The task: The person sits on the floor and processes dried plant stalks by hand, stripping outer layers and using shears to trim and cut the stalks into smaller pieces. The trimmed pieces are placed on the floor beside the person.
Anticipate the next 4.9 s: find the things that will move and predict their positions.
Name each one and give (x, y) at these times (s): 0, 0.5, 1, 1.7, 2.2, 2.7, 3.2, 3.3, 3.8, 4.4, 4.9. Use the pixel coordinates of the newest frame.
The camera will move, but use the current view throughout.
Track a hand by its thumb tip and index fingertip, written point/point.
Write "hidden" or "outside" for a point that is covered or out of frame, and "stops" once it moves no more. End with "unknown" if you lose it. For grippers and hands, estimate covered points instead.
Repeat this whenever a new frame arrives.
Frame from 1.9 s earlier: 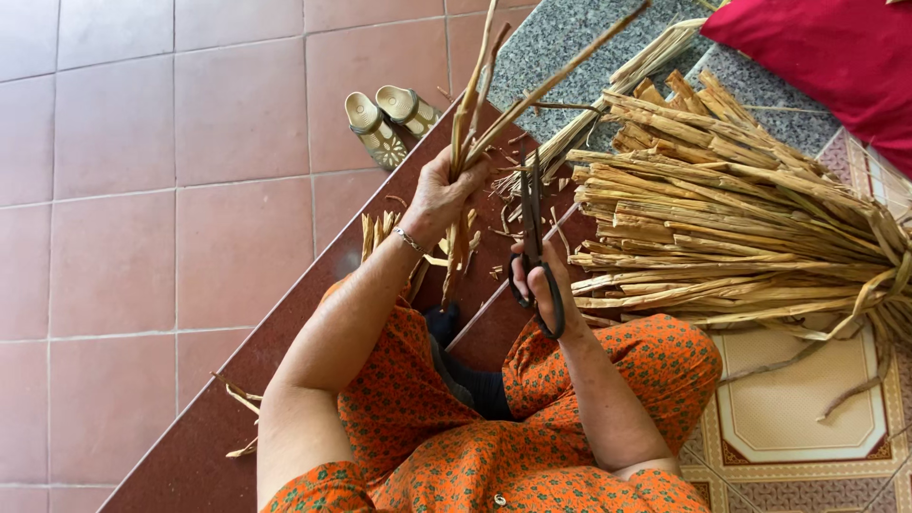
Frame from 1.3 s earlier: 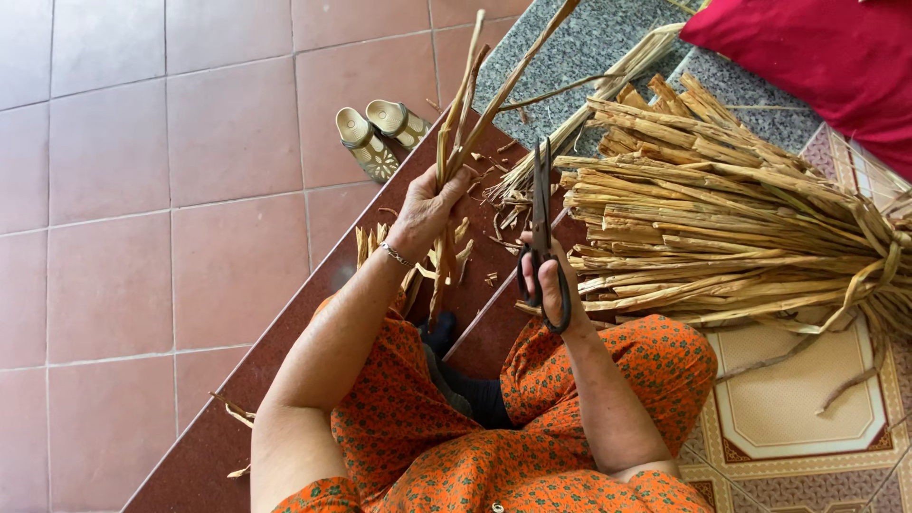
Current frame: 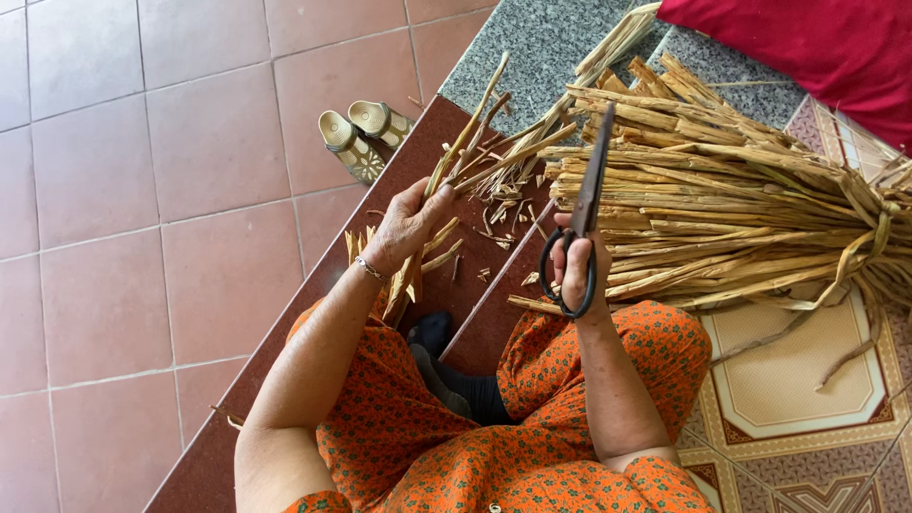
black-handled shears: (583, 218) (537, 231) (557, 226) (602, 199) (621, 205) (610, 214) (725, 210) (754, 214) (761, 217) (783, 227) (733, 209)
small bunch of dried stalks: (447, 182) (453, 188) (476, 194) (483, 212) (221, 241) (337, 393) hidden hidden hidden hidden hidden
long dried stalk: hidden hidden hidden hidden hidden hidden hidden hidden hidden (642, 164) (474, 125)
left hand: (447, 193)/(456, 190) (459, 199)/(460, 169) (468, 210)/(476, 183) (476, 232)/(478, 193) (217, 231)/(239, 218) (304, 401)/(324, 393) (355, 382)/(371, 383) (349, 363)/(358, 366) (583, 201)/(582, 199) (587, 174)/(582, 170) (452, 153)/(453, 157)
right hand: (583, 246)/(556, 218) (542, 260)/(525, 222) (557, 248)/(534, 225) (606, 222)/(578, 202) (639, 199)/(607, 201) (624, 204)/(603, 207) (704, 201)/(702, 210) (726, 205)/(726, 214) (732, 217)/(740, 216) (739, 226)/(748, 226) (687, 221)/(738, 211)

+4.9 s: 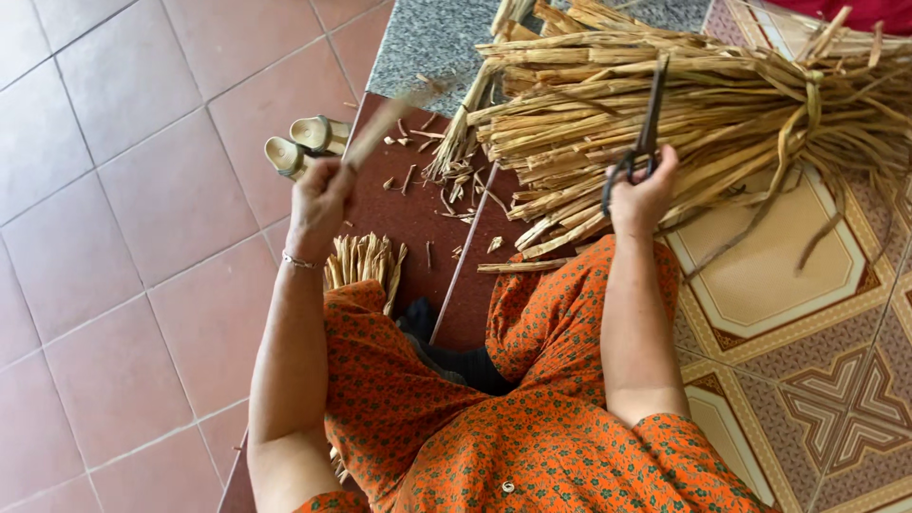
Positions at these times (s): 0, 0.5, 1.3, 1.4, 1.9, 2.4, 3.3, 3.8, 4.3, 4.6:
black-handled shears: (646, 147) (560, 187) (592, 153) (613, 160) (632, 132) (601, 133) stops
long dried stalk: (363, 143) (374, 149) (407, 137) (419, 134) (432, 138) (425, 188) (418, 197) (435, 204) (428, 212) (423, 207)
left hand: (350, 175)/(354, 178) (366, 187)/(375, 190) (423, 205)/(416, 184) (423, 209)/(411, 172) (408, 203)/(403, 168) (400, 224)/(396, 192) (396, 208)/(385, 196) (427, 222)/(423, 208) (427, 228)/(413, 200) (421, 210)/(417, 199)
right hand: (611, 170)/(656, 146) (578, 195)/(545, 181) (562, 177)/(586, 157) (578, 174)/(600, 159) (607, 172)/(648, 123) (458, 172)/(442, 151) (442, 205)/(445, 189) (436, 195)/(440, 188) (430, 199)/(430, 194) (427, 206)/(428, 204)

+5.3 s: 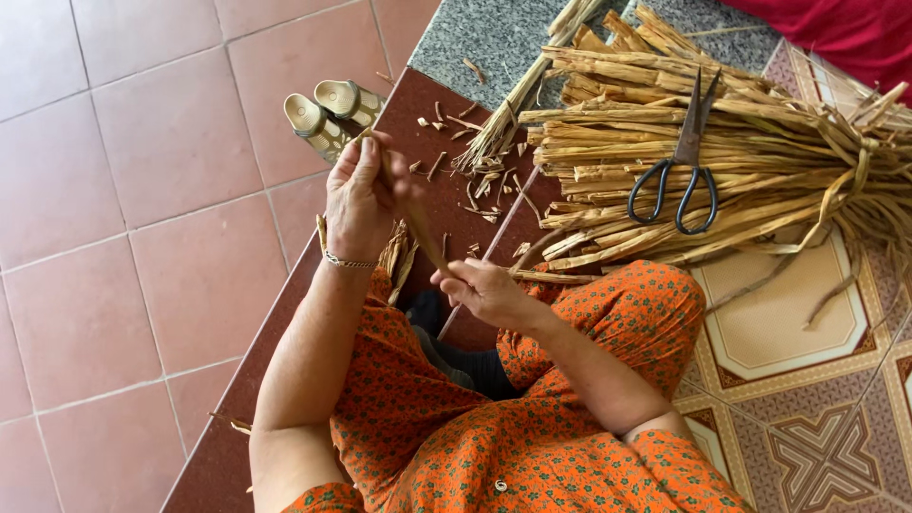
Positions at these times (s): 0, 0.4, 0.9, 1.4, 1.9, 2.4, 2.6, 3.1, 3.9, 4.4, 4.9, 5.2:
black-handled shears: (685, 157) (685, 157) (685, 157) (685, 157) (629, 175) (752, 167) (751, 179) (738, 182) stops
long dried stalk: (422, 232) (423, 264) (449, 240) (414, 205) (375, 201) (243, 174) (318, 177) (427, 234) (427, 203) (412, 193) (344, 178) (360, 179)
long dried stalk: hidden (638, 143) (542, 163) (485, 171) (448, 176) (311, 132) (359, 172) hidden hidden hidden hidden hidden
long dried stalk: hidden hidden hidden hidden hidden hidden hidden (552, 159) (465, 189) (444, 177) (372, 205) (380, 230)
left hand: (362, 140)/(381, 142) (394, 146)/(409, 154) (442, 162)/(453, 146) (343, 133)/(363, 136) (250, 124)/(277, 133) (65, 199)/(108, 184) (218, 148)/(245, 139) (431, 156)/(433, 140) (403, 139)/(409, 140) (396, 135)/(407, 129) (293, 117)/(297, 120) (258, 114)/(265, 119)
right hand: (449, 275)/(442, 276) (585, 146)/(584, 149) (484, 166)/(486, 165) (470, 183)/(478, 156) (609, 184)/(618, 156) (730, 177)/(751, 155) (679, 168)/(689, 159) (551, 159)/(557, 158) (461, 201)/(460, 185) (436, 185)/(439, 171) (366, 207)/(389, 224) (392, 263)/(409, 270)

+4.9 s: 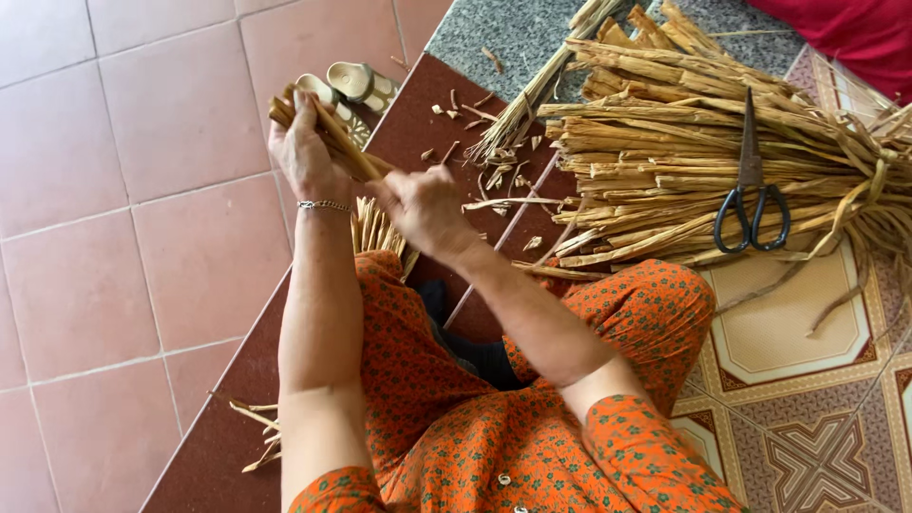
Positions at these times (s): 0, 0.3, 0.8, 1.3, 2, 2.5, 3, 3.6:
long dried stalk: (349, 150) (363, 153) (365, 133) (419, 177) (447, 197) (363, 153) (359, 156) (442, 205)
long dried stalk: (378, 178) (384, 205) (399, 192) (435, 247) hidden hidden hidden hidden
long dried stalk: hidden hidden hidden hidden (487, 147) (386, 221) (416, 230) (464, 283)
left hand: (298, 82)/(302, 86) (260, 79)/(267, 85) (252, 66)/(266, 73) (388, 91)/(393, 94) (427, 105)/(440, 103) (243, 90)/(260, 99) (219, 76)/(243, 80) (445, 119)/(450, 125)
right hand: (372, 179)/(394, 198) (397, 238)/(413, 246) (497, 259)/(502, 269) (613, 142)/(613, 151) (447, 121)/(460, 106) (407, 252)/(430, 266) (555, 258)/(557, 259) (583, 147)/(584, 151)

